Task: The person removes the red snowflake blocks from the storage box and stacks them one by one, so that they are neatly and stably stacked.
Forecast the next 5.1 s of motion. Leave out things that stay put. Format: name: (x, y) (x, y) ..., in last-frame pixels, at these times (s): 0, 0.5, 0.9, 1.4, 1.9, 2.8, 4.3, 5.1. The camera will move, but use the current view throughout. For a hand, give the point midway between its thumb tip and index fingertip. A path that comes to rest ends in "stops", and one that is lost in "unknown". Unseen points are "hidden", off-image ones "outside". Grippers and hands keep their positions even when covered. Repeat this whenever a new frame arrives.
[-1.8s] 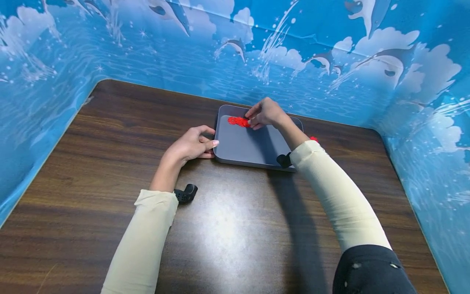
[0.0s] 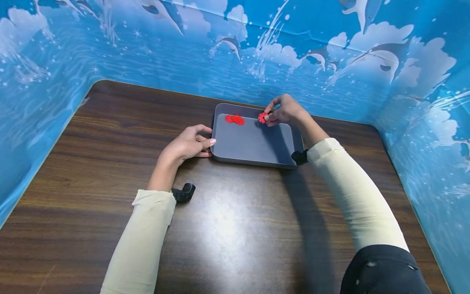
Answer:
red snowflake block: (263, 118) (286, 117) (308, 125) (311, 135) stops
red snowflake block: (240, 122) (240, 122) (240, 122) (240, 122) (240, 122) (240, 122) (237, 123) (263, 118)
right hand: (260, 116) (284, 115) (305, 124) (311, 133) (308, 130) (260, 113) (236, 123) (261, 117)

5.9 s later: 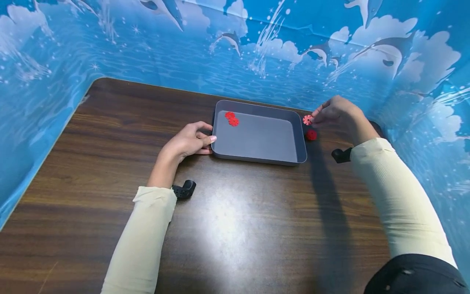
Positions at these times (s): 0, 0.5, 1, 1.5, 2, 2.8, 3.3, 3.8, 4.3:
red snowflake block: (308, 120) (313, 129) (312, 133) stops
right hand: (305, 119) (312, 129) (313, 131) (310, 125) (285, 111) (237, 116) (229, 122) (229, 121) (236, 118)

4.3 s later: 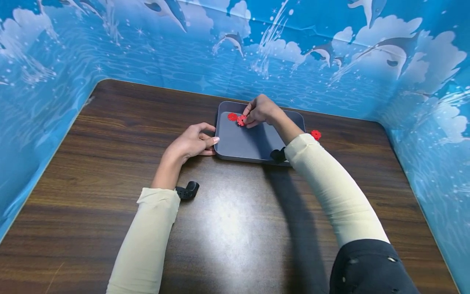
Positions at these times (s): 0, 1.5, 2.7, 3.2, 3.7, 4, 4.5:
red snowflake block: (242, 120) (319, 130) (314, 133) stops
red snowflake block: (233, 117) (233, 117) (233, 117) (233, 117) (231, 116) (233, 126) (236, 129)
right hand: (239, 119) (317, 127) (289, 114) (246, 113) (225, 118) (227, 123) (229, 125)

